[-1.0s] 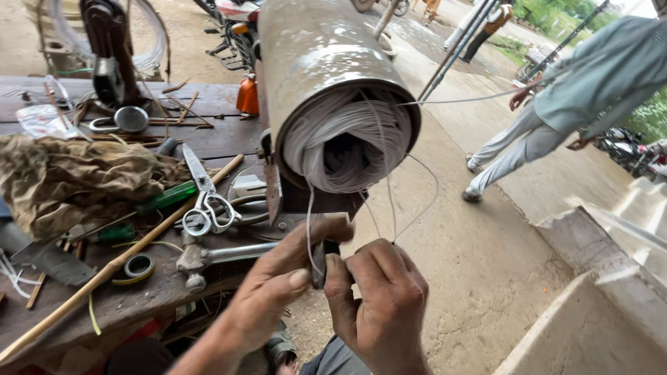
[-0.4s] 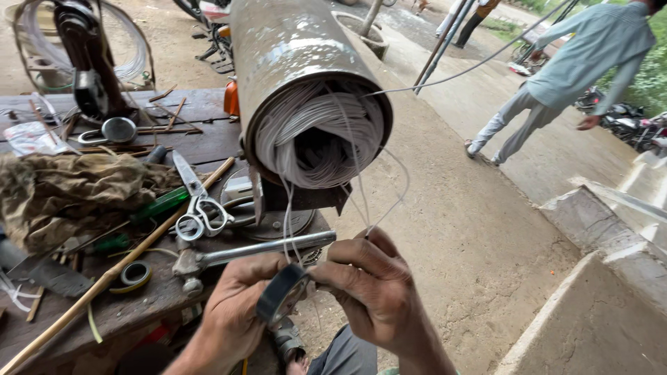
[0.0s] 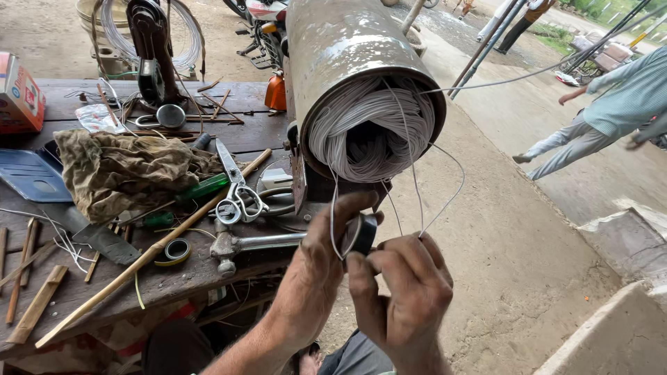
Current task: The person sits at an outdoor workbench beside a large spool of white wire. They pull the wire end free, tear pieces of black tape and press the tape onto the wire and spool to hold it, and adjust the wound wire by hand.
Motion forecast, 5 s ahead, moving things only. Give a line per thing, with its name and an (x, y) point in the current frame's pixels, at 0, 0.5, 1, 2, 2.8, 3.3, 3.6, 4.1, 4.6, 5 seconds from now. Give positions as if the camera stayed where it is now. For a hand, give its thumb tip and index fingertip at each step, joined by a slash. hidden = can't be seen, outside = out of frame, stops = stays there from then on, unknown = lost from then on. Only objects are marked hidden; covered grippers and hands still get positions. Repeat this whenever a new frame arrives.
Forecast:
black tape roll: (360, 236) (319, 278) (329, 288) (362, 351) hidden hidden hidden hidden (267, 228) (267, 228)
white wire with black taped joint: (379, 251) (371, 271) (367, 272) (390, 271) (363, 266) (375, 267) (373, 270) (372, 257) (382, 126) (405, 106)
left hand: (310, 247)/(358, 204) (334, 298)/(330, 279) (290, 274)/(300, 269) (345, 277)/(356, 260) (308, 277)/(328, 257) (322, 269)/(343, 248) (323, 280)/(328, 249) (316, 228)/(323, 211) (316, 132)/(310, 127) (346, 106)/(353, 83)
right hand: (350, 258)/(367, 270) (391, 284)/(402, 277) (336, 304)/(332, 257) (344, 352)/(337, 340) (279, 225)/(283, 215) (333, 371)/(319, 352) (456, 307)/(459, 286) (401, 229)/(408, 217) (445, 134)/(465, 124) (448, 138)/(456, 119)

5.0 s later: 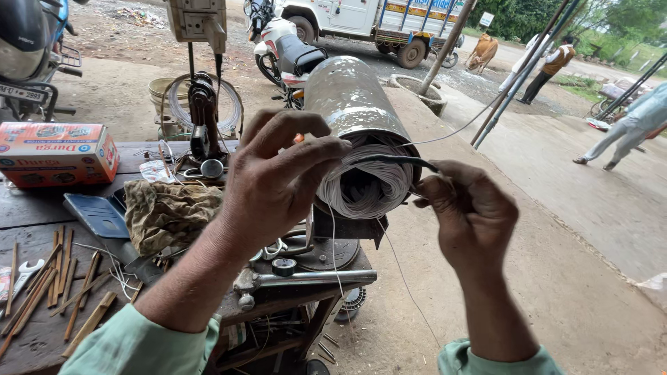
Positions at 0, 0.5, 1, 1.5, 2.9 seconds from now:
white wire with black taped joint: (388, 158) (408, 158) (404, 165) (396, 168) (377, 174)
left hand: (339, 160)/(341, 144) (357, 173)/(393, 157) (350, 184)/(380, 154) (367, 180)/(380, 155) (336, 193)/(355, 161)
right hand: (429, 183)/(435, 167) (425, 183)/(435, 158) (431, 201)/(442, 183) (407, 212)/(415, 187) (397, 214)/(408, 184)

